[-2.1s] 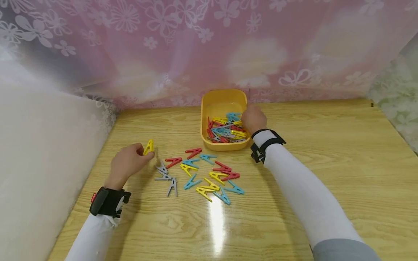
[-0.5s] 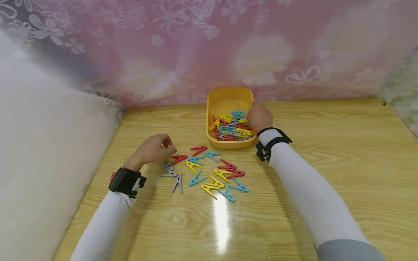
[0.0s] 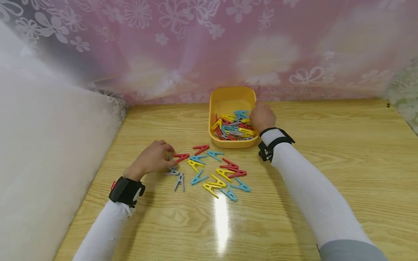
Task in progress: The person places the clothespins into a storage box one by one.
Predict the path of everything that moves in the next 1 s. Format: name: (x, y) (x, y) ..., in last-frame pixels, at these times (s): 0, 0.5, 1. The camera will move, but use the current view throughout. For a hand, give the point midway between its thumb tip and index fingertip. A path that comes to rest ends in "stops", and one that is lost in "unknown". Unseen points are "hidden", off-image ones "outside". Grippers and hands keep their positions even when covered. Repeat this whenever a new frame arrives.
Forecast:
red clothespin: (182, 157) (182, 158) (196, 132)
left hand: (180, 159) (180, 161) (194, 137)

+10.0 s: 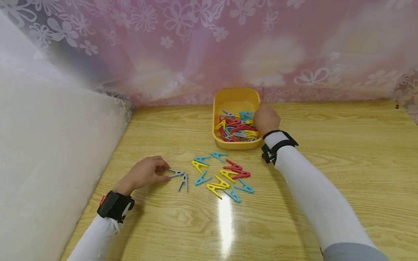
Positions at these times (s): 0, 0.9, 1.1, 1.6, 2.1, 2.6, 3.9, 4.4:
gray clothespin: (176, 173) (227, 116) (232, 119) (227, 109) stops
gray clothespin: (184, 182) (184, 182) (184, 182) (184, 182) (184, 182) (185, 182) (225, 115) (240, 122)
left hand: (173, 174) (223, 122) (229, 118) (211, 123) (183, 156) (183, 184) (225, 127) (226, 121)

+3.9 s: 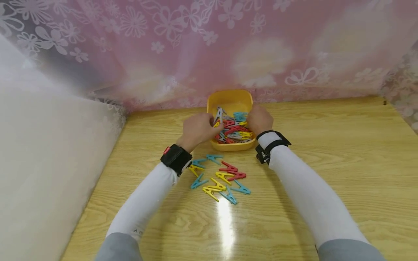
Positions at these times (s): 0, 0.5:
gray clothespin: (218, 117) (233, 123)

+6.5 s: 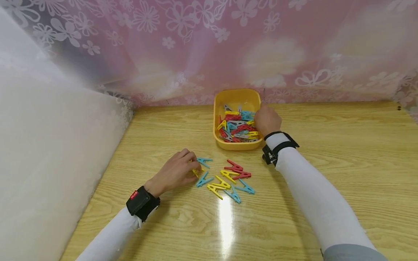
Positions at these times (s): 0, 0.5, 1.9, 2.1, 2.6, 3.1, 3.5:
yellow clothespin: (196, 173) (196, 170) (225, 118) stops
blue clothespin: (204, 161) (204, 161) (204, 161) (204, 161) (206, 160) (205, 157) (198, 127)
left hand: (202, 175) (203, 173) (216, 130) (209, 147) (213, 163) (213, 161) (209, 130)

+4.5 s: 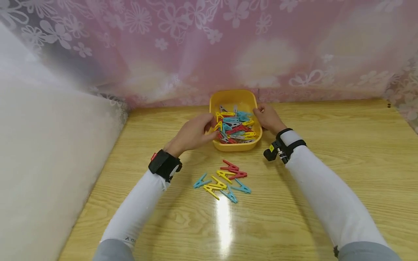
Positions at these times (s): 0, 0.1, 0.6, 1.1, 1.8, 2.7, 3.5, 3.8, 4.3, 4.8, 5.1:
blue clothespin: (201, 182) (201, 182) (201, 182) (203, 176) (214, 127) (229, 123) stops
yellow clothespin: (211, 190) (211, 190) (211, 190) (211, 190) (211, 190) (211, 190) (212, 192) (212, 191) (212, 192) (215, 185) (220, 150)
left hand: (219, 131) (213, 143) (209, 177) (209, 179) (221, 125) (220, 127) (218, 196) (221, 193) (221, 193) (223, 188) (227, 154)

